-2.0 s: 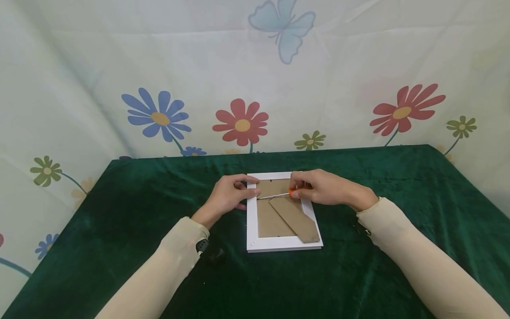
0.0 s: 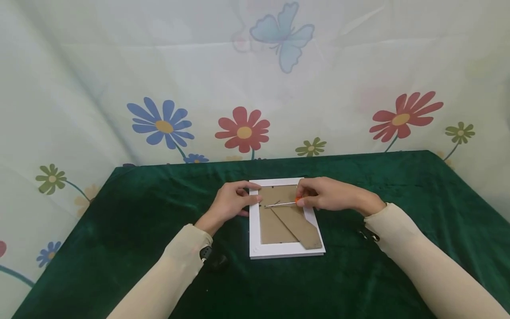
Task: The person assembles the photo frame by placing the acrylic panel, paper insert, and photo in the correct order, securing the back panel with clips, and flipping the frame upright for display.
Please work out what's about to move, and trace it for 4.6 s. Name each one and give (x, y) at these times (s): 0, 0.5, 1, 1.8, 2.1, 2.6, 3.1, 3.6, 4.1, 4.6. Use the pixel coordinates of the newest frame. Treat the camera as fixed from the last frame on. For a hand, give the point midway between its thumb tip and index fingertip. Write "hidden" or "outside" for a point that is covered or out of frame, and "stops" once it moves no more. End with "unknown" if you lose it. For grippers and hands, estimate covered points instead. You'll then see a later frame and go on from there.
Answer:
orange-handled screwdriver: (298, 202) (303, 205) (307, 207) (314, 219) (317, 225) stops
right hand: (291, 202) (298, 206) (301, 208) (308, 218) (310, 223) stops

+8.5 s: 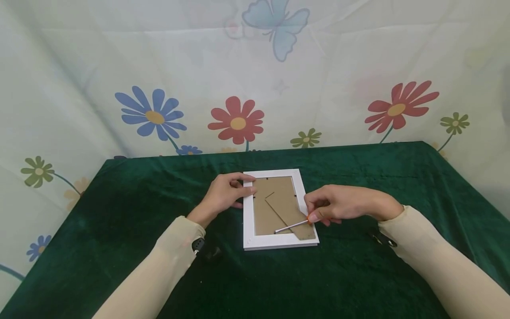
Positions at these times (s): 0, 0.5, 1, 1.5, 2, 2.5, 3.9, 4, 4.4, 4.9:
orange-handled screwdriver: (309, 220) (309, 221) (311, 220) (307, 217) (305, 200) (309, 180) (325, 151) (325, 150) (322, 152) (324, 162)
right hand: (304, 217) (304, 217) (304, 217) (303, 216) (300, 205) (301, 186) (317, 158) (318, 156) (315, 157) (316, 166)

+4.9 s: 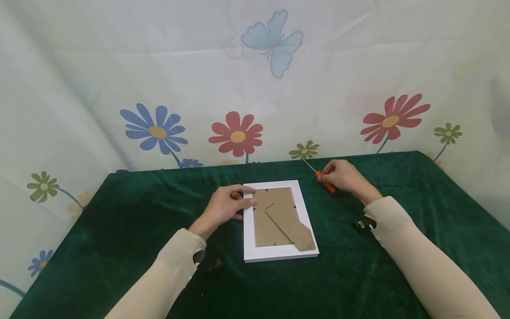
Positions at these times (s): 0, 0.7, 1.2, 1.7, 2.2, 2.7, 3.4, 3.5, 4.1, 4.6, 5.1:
white photo frame: (279, 220) (279, 220) (279, 220) (279, 220) (279, 220) (279, 220) (279, 216) (279, 215) (278, 209) (274, 207) (273, 208)
right hand: (315, 177) (318, 179) (317, 169) (303, 172) (292, 187) (289, 192) (287, 192) (287, 192) (286, 189) (281, 191) (278, 195)

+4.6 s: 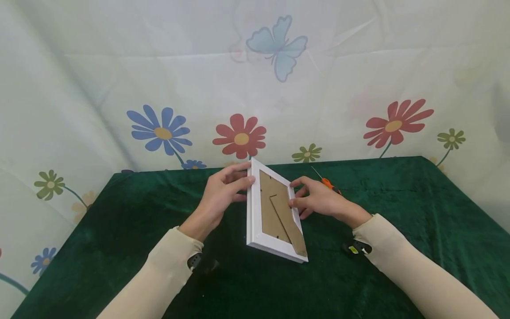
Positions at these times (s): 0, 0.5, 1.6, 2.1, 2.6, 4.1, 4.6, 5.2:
white photo frame: (277, 209) (275, 210) (274, 211) (277, 210) (283, 210) (293, 208) (290, 206) (289, 203)
left hand: (247, 170) (251, 170) (257, 169) (262, 176) (271, 184) (261, 197) (256, 192) (248, 184)
right hand: (283, 193) (281, 197) (272, 193) (279, 173) (279, 171) (294, 165) (297, 164) (300, 171)

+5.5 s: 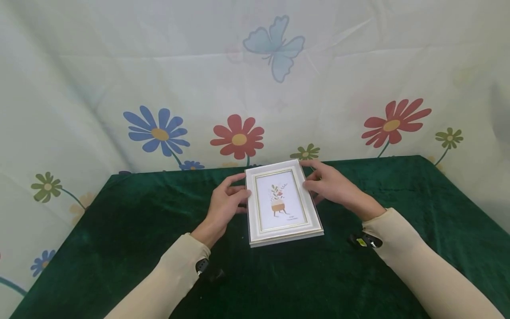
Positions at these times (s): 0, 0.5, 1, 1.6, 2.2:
left hand: (243, 181) (243, 184) (245, 187) (246, 190) (246, 192)
right hand: (295, 173) (291, 182) (290, 186) (291, 189) (291, 190)

